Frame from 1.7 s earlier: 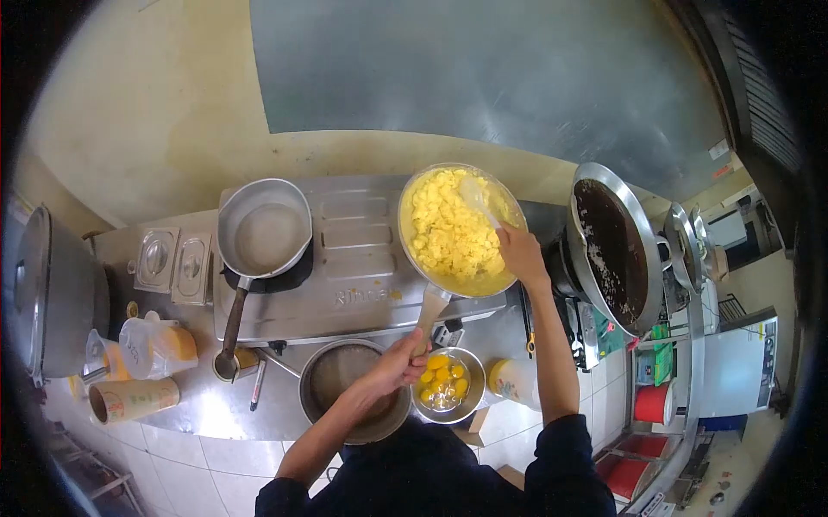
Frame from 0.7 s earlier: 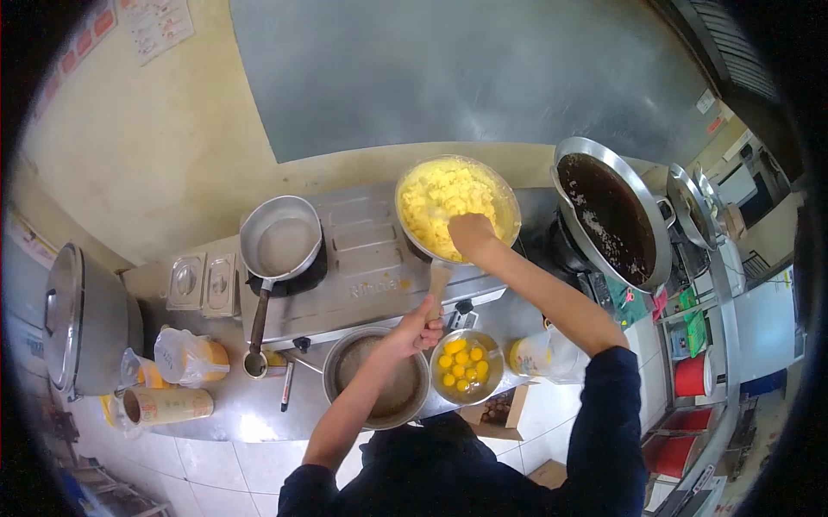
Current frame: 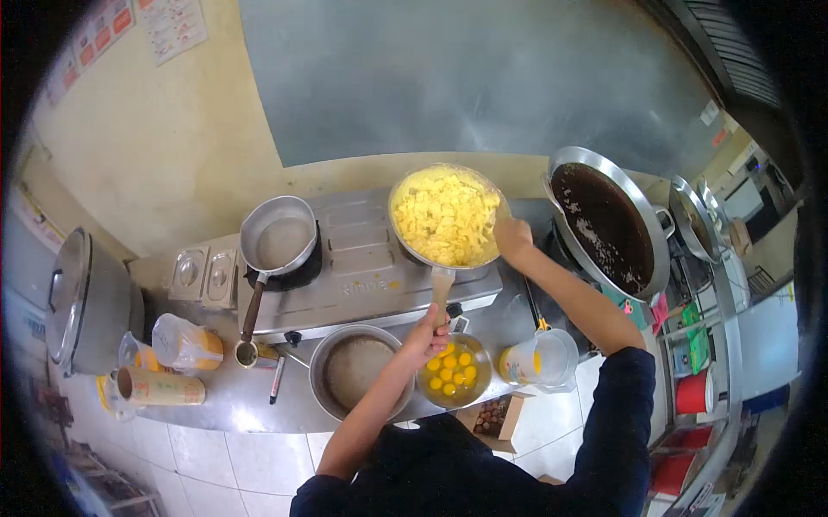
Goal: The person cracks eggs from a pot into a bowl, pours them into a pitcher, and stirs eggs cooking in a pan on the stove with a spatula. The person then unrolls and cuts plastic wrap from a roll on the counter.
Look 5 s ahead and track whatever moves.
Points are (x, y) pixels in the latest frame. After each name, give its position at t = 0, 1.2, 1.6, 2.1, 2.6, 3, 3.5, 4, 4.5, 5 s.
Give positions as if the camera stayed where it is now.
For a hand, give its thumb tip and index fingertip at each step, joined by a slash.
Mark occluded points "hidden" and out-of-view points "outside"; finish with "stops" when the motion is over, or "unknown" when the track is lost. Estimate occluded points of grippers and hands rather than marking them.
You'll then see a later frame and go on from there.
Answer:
white spatula: (499, 215) (448, 237) (457, 196) (453, 221) (469, 187) (457, 203) (445, 241) (465, 204) (452, 216) (447, 251)
left hand: (433, 301)/(448, 319) (449, 303)/(460, 322) (450, 302)/(460, 318) (452, 300)/(468, 312) (439, 300)/(456, 318) (435, 298)/(446, 322) (442, 301)/(457, 318) (445, 306)/(460, 317) (455, 297)/(466, 310) (349, 388)/(357, 369)
right hand: (504, 239)/(504, 238) (472, 249)/(459, 239) (479, 208)/(476, 208) (481, 230)/(482, 230) (493, 194)/(493, 193) (482, 209)/(465, 199) (463, 251)/(456, 240) (483, 216)/(481, 210) (476, 219)/(488, 217) (454, 312)/(442, 293)

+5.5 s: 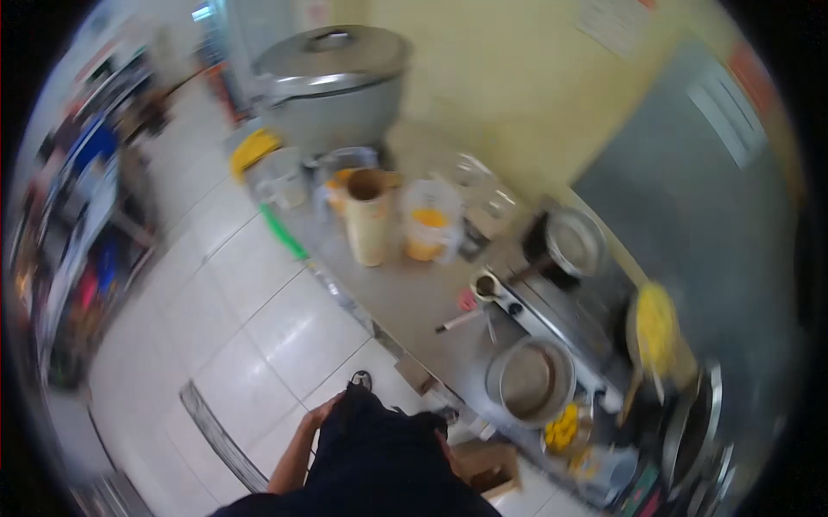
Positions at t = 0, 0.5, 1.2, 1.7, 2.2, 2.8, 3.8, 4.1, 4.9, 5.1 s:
small steel bowl: (567, 428) (567, 428) (567, 428) (567, 434) (591, 500) (632, 515) (652, 491) (646, 499) (568, 437) (571, 430)
left hand: (343, 401)/(349, 393) (352, 367)/(354, 367) (327, 387)/(333, 386) (361, 387)/(362, 384) (348, 384)/(349, 384) (360, 386)/(356, 381) (363, 384)/(356, 383) (359, 378)/(357, 378) (350, 386)/(353, 383) (360, 381)/(364, 377)
right hand: (439, 439)/(435, 431) (558, 498)/(564, 504) (610, 503)/(609, 509) (554, 452)/(549, 443) outside/(564, 515) outside (627, 508)/outside (624, 507)/outside (550, 454)/(547, 452) (561, 480)/(558, 487)

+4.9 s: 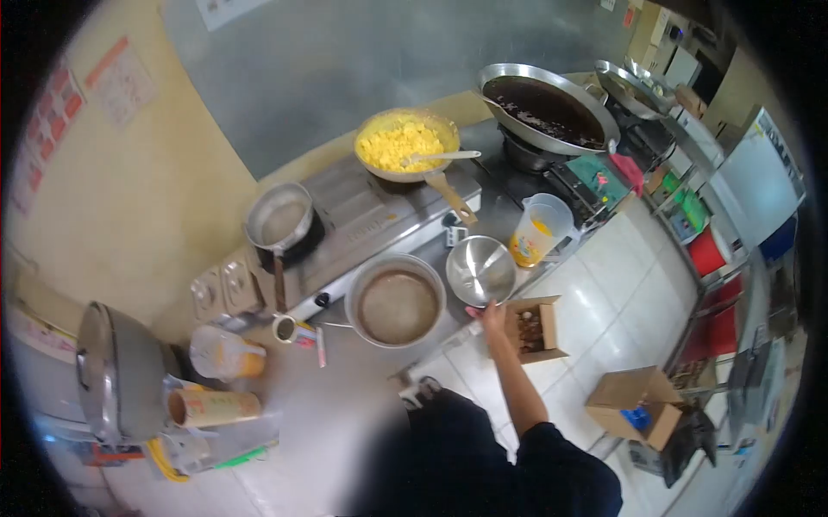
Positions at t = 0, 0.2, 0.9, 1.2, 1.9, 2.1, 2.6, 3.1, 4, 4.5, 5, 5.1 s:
clear plastic pitcher: (541, 230) (541, 230) (558, 246) (560, 283) (322, 394) (318, 387) (333, 395) (314, 400) stops
roll of plastic wrap: (215, 407) (215, 407) (215, 407) (217, 405) (246, 419) (264, 418) (303, 388) (283, 390) (285, 391) (281, 391) stops
left hand: (370, 456)/(369, 452) (360, 451)/(359, 446) (229, 442)/(221, 441) (198, 404)/(184, 403) (188, 458)/(205, 454) (209, 457)/(226, 453) (237, 412)/(255, 412) (259, 401)/(240, 387) (233, 416)/(232, 413) (227, 403)/(227, 401) (217, 405)/(218, 402) (213, 405)/(214, 403)
right hand: (492, 295)/(493, 293) (526, 290)/(537, 292) (581, 252)/(578, 242) (614, 308)/(616, 294) (348, 379)/(348, 371) (345, 377)/(348, 367) (354, 381)/(356, 371) (293, 366)/(288, 358) (296, 367)/(291, 359) (252, 382)/(255, 377) (250, 395)/(253, 392) (246, 389)/(248, 388)

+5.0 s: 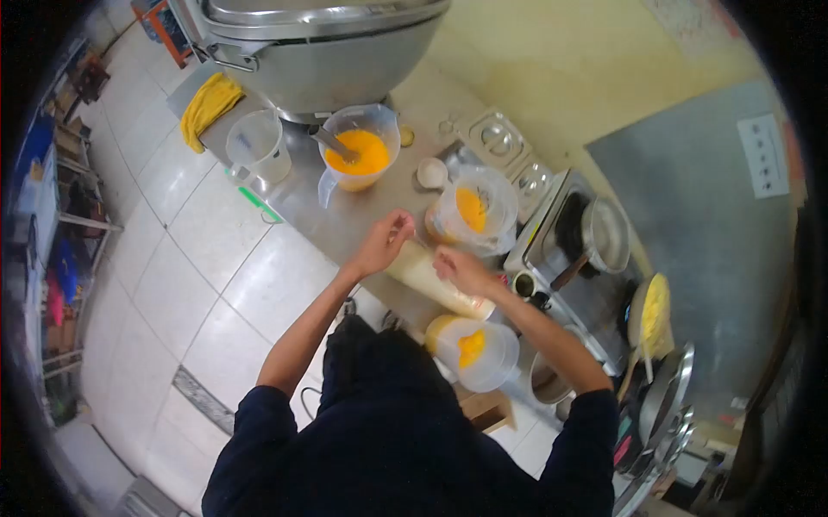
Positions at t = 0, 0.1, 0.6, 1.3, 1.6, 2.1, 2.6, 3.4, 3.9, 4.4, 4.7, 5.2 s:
roll of plastic wrap: (433, 280) (438, 279) (442, 274) (421, 280) (424, 283) (436, 283) (421, 284) (432, 282) (440, 279) (436, 277) (461, 293) (503, 310)
left hand: (411, 229)/(411, 225) (413, 227)/(413, 224) (417, 233)/(417, 233) (383, 225)/(386, 226) (366, 225)/(368, 226) (394, 241)/(396, 244) (377, 231)/(378, 232) (392, 233)/(393, 231) (437, 284)/(429, 264) (404, 271)/(404, 257) (431, 272)/(431, 264) (468, 353)/(488, 346)
right hand: (437, 266)/(440, 266) (444, 260)/(446, 261) (445, 294)/(454, 286) (444, 271)/(447, 269) (443, 287)/(446, 279) (470, 286)/(473, 281) (464, 284)/(464, 283) (466, 298)/(478, 287) (481, 285)/(493, 292) (490, 294)/(493, 283) (517, 310)/(516, 302) (554, 379)/(555, 366)

